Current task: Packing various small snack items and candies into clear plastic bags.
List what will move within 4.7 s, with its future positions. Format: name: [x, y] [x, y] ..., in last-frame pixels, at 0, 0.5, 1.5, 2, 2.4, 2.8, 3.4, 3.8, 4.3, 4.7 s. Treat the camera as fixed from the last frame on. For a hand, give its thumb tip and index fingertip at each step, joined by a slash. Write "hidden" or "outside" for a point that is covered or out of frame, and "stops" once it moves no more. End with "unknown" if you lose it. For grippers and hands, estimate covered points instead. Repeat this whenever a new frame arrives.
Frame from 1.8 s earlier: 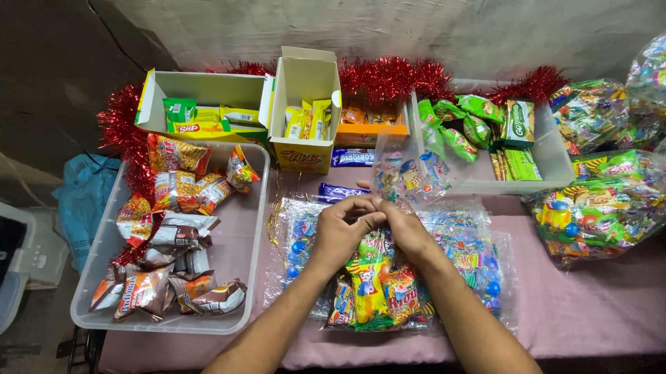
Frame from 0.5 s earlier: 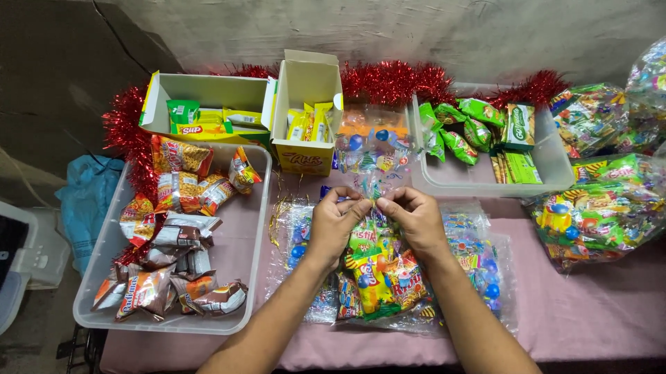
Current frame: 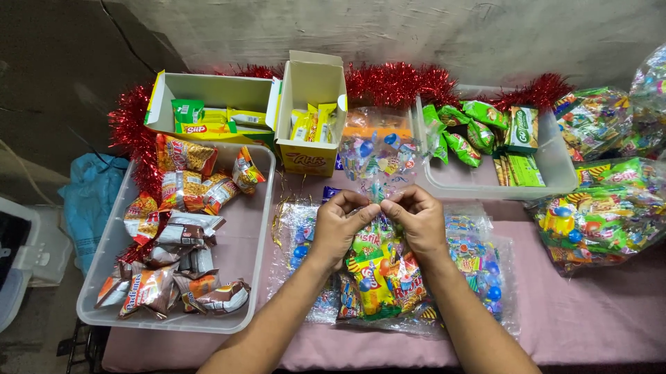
left hand: [377, 207]/[366, 202] [376, 205]/[367, 205] [379, 169]/[352, 162] [372, 142]/[341, 140] [409, 137]/[387, 90] [429, 135]/[408, 128] [405, 109]/[406, 111] [379, 219]/[381, 207] [374, 220]/[382, 211] [311, 191]/[301, 184]
right hand: [382, 200]/[391, 198] [382, 198]/[383, 197] [373, 211]/[383, 205] [375, 212]/[385, 210] [381, 212]/[390, 210] [378, 213]/[388, 211] [382, 210]/[391, 211] [384, 205]/[391, 205] [382, 206]/[389, 204] [377, 208]/[384, 205]

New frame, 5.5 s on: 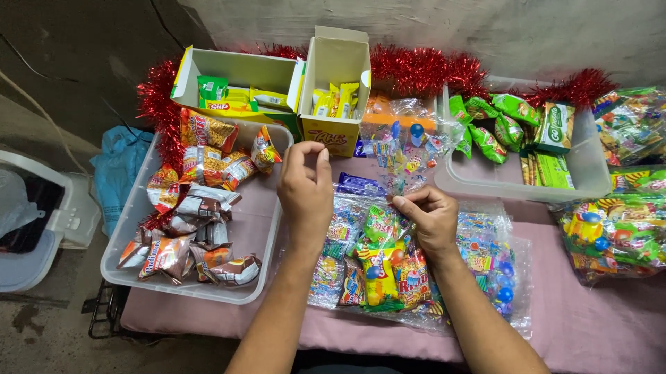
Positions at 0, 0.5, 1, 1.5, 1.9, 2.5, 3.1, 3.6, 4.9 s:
gold twist tie: hidden [352, 182] [375, 183] [386, 186] [392, 188] [394, 192] [397, 191] [397, 190] [395, 186]
left hand: [319, 153]/[320, 149] [355, 178]/[355, 176] [368, 179]/[368, 179] [377, 183]/[375, 183] [386, 189]/[383, 181] [393, 196]/[390, 182] [388, 196]/[392, 187] [391, 193]/[393, 186] [387, 190]/[396, 176]
right hand: [393, 198]/[400, 197] [397, 199]/[407, 199] [395, 200]/[407, 199] [402, 200]/[414, 199] [400, 197]/[411, 196] [393, 194]/[412, 189] [394, 191]/[419, 187] [393, 197]/[403, 195] [404, 187]/[403, 190]

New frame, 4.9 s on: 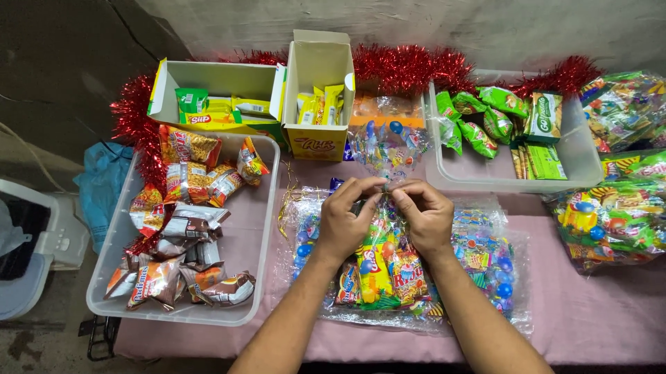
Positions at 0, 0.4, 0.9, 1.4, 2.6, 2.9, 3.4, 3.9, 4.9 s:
left hand: [378, 195]/[386, 180] [375, 191]/[381, 180] [376, 188]/[369, 175] [376, 191]/[368, 179] [379, 191]/[363, 183] [374, 187]/[357, 182] [369, 183]/[352, 178] [378, 187]/[360, 167] [373, 200]/[374, 168]
right hand: [396, 190]/[395, 193] [398, 190]/[398, 193] [389, 200]/[395, 198] [393, 191]/[394, 185] [388, 199]/[388, 196] [392, 197]/[391, 196] [380, 203]/[381, 203] [406, 204]/[387, 184] [393, 185]/[391, 168]

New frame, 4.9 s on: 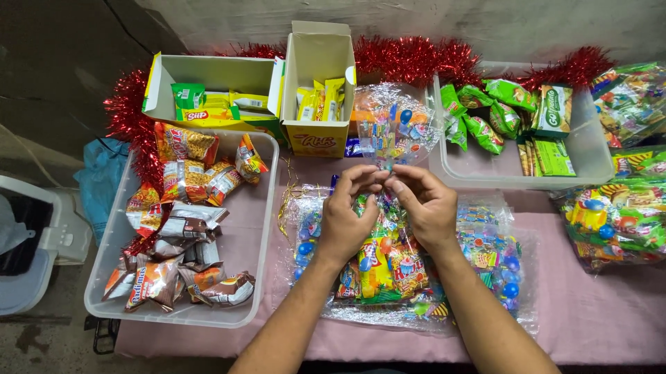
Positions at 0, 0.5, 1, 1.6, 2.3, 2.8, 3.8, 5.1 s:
clear printed bag filled with snacks: [385, 247] [385, 250] [383, 249] [385, 250] [384, 260] [380, 268] [415, 253] outside
gold twist tie: [387, 179] [390, 184] [385, 186] [384, 186] [389, 193] [395, 191] [409, 187] hidden
left hand: [374, 199]/[375, 167] [376, 199]/[382, 173] [373, 194]/[378, 180] [370, 188]/[376, 178] [376, 199]/[369, 166] [369, 183]/[374, 208] [402, 220]/[401, 198] [615, 240]/[614, 198]
right hand: [395, 184]/[393, 166] [400, 176]/[398, 175] [401, 177]/[401, 175] [404, 177]/[401, 176] [405, 183]/[405, 168] [413, 182]/[398, 192] [416, 186]/[412, 188] [592, 262]/[646, 256]

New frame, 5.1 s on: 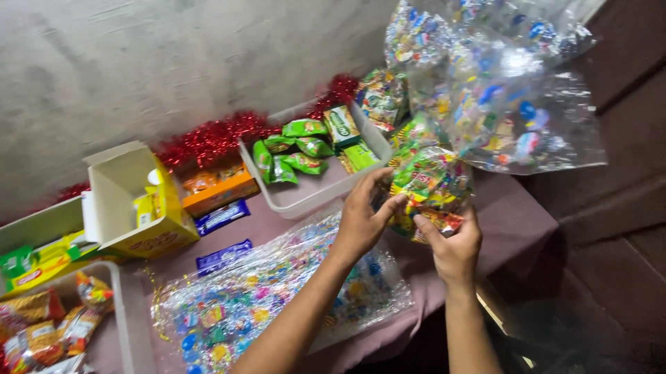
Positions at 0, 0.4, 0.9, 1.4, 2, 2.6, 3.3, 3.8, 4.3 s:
clear printed bag filled with snacks: [437, 185] [435, 184] [414, 192] stops
empty clear balloon-print bag: [281, 296] [281, 296] [281, 296] [281, 296] [281, 296] [302, 281] [283, 258] [288, 253] [297, 254]
left hand: [405, 198]/[393, 169] [403, 180]/[389, 160] [385, 182]/[385, 173] [332, 218]/[327, 195] [309, 242]/[299, 218] [276, 234]/[267, 222] [220, 227]/[222, 219] [219, 225]/[214, 220] [217, 244]/[209, 207]
right hand: [411, 218]/[441, 198] [412, 208]/[432, 203] [418, 209]/[430, 199] [359, 218]/[351, 203] [344, 229]/[339, 217] [363, 201]/[356, 201] [384, 196]/[379, 158] [390, 180]/[389, 165] [401, 163]/[398, 159]

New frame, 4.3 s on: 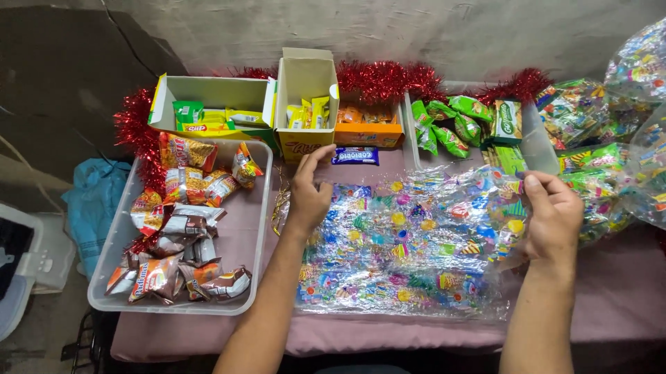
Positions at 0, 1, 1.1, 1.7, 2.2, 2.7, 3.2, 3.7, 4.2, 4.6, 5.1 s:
empty clear balloon-print bag: [421, 220] [399, 138] [400, 128] [412, 123] [402, 137] [404, 137] [411, 130] [408, 122] [425, 119] [425, 113] [406, 114]
left hand: [326, 184]/[334, 147] [346, 172]/[340, 168] [340, 166]/[335, 164] [354, 181]/[338, 147] [343, 178]/[321, 151] [353, 181]/[335, 157] [400, 244]/[396, 213] [388, 218]/[386, 217] [370, 211]/[382, 178] [373, 196]/[379, 188] [382, 199]/[385, 200]
right hand: [530, 178]/[527, 173] [549, 165]/[554, 156] [499, 173]/[492, 168] [446, 175]/[442, 170] [376, 261]/[395, 219] [392, 240]/[398, 237] [397, 232]/[397, 227] [402, 225]/[407, 218] [440, 207]/[441, 208] [423, 213]/[428, 213] [408, 221]/[411, 219]

